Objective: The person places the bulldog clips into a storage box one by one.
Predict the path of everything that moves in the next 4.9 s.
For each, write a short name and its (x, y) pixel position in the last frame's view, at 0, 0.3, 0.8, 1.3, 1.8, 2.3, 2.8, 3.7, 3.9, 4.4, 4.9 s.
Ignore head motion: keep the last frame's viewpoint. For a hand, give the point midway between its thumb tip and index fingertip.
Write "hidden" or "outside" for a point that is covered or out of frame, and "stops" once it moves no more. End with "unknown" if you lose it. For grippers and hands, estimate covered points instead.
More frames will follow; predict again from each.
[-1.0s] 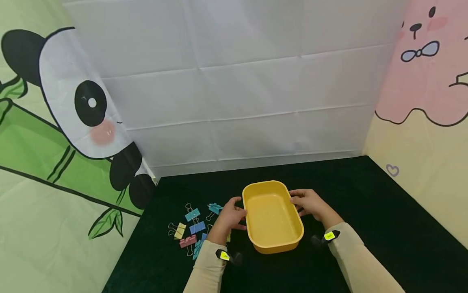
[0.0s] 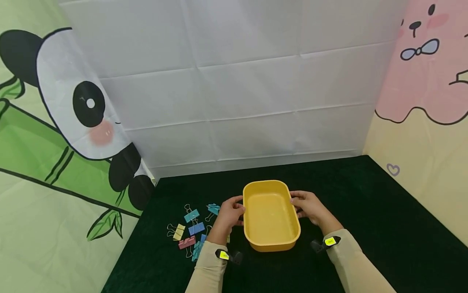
teal bulldog clip: (214, 209) (214, 209) (214, 209) (214, 209) (214, 209) (215, 210) (215, 210) (225, 201) (227, 201) (243, 203) (259, 209)
left hand: (238, 202) (237, 203) (221, 197) (202, 195) (200, 199) (201, 202) (201, 202) (206, 195) (209, 195) (224, 194) (242, 198)

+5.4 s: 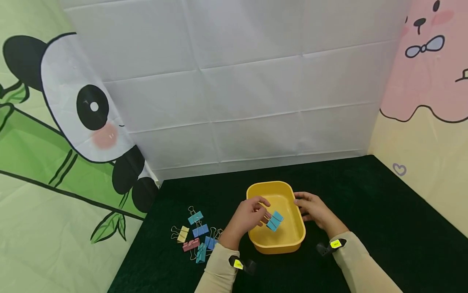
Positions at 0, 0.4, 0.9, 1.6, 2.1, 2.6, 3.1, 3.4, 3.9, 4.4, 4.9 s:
teal bulldog clip: (274, 221) (283, 228) (288, 236) stops
yellow bulldog clip: (183, 234) (183, 234) (183, 234) (183, 234) (183, 234) (183, 234) (183, 234) (183, 234) (185, 233) (183, 232) (177, 227)
left hand: (260, 206) (271, 211) (279, 220) (269, 207) (206, 190) (170, 196) (164, 214) (167, 219) (168, 223) (167, 223) (160, 219)

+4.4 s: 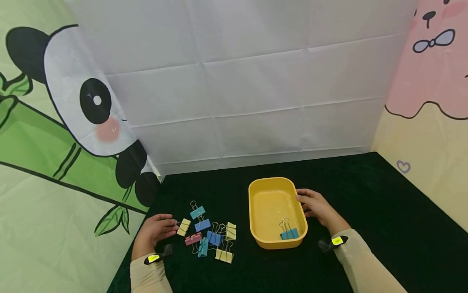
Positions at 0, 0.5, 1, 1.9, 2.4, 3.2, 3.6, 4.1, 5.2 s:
yellow bulldog clip: (184, 227) (177, 222) (177, 215) (235, 199) (270, 202) (283, 214) (287, 225) stops
left hand: (167, 218) (161, 214) (162, 206) (221, 185) (258, 186) (273, 198) (273, 199) (265, 195) (190, 188)

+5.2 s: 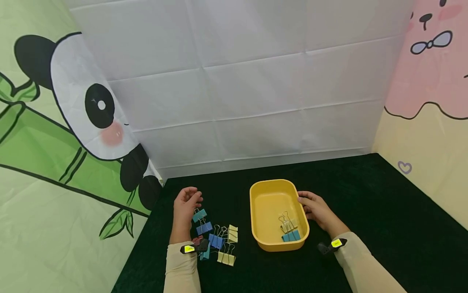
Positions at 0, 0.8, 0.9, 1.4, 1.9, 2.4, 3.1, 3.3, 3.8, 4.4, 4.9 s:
teal bulldog clip: (200, 215) (200, 215) (200, 215) (200, 215) (200, 215) (199, 213) (198, 206) (201, 202) (218, 200) (245, 206) (259, 212)
left hand: (192, 190) (180, 200) (180, 201) (184, 203) (187, 205) (185, 204) (183, 197) (186, 193) (205, 189) (233, 193) (248, 199)

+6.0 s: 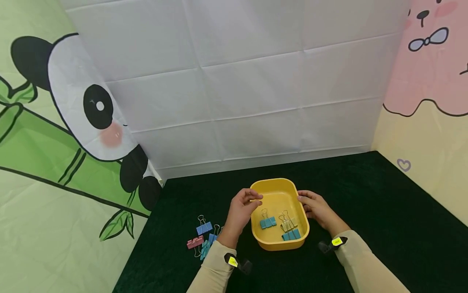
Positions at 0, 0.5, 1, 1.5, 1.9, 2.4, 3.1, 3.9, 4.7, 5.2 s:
blue bulldog clip: (204, 228) (204, 228) (204, 228) (204, 228) (204, 228) (212, 223) (219, 212) (250, 200) (271, 214) (279, 224)
left hand: (251, 196) (229, 187) (204, 190) (193, 199) (193, 206) (198, 209) (204, 199) (236, 186) (257, 192) (248, 188)
right hand: (290, 193) (291, 192) (291, 192) (292, 192) (291, 192) (292, 186) stops

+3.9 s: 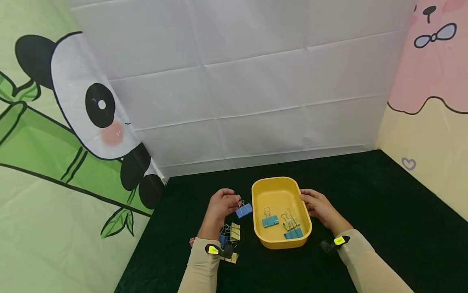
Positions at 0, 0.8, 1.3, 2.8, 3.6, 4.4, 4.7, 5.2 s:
blue bulldog clip: (244, 210) (266, 227) (273, 238) stops
blue bulldog clip: (222, 240) (222, 240) (222, 240) (222, 240) (218, 239) (216, 228) (217, 222) (225, 216)
left hand: (230, 194) (251, 202) (241, 197) (212, 213) (213, 219) (206, 210) (205, 204) (213, 198)

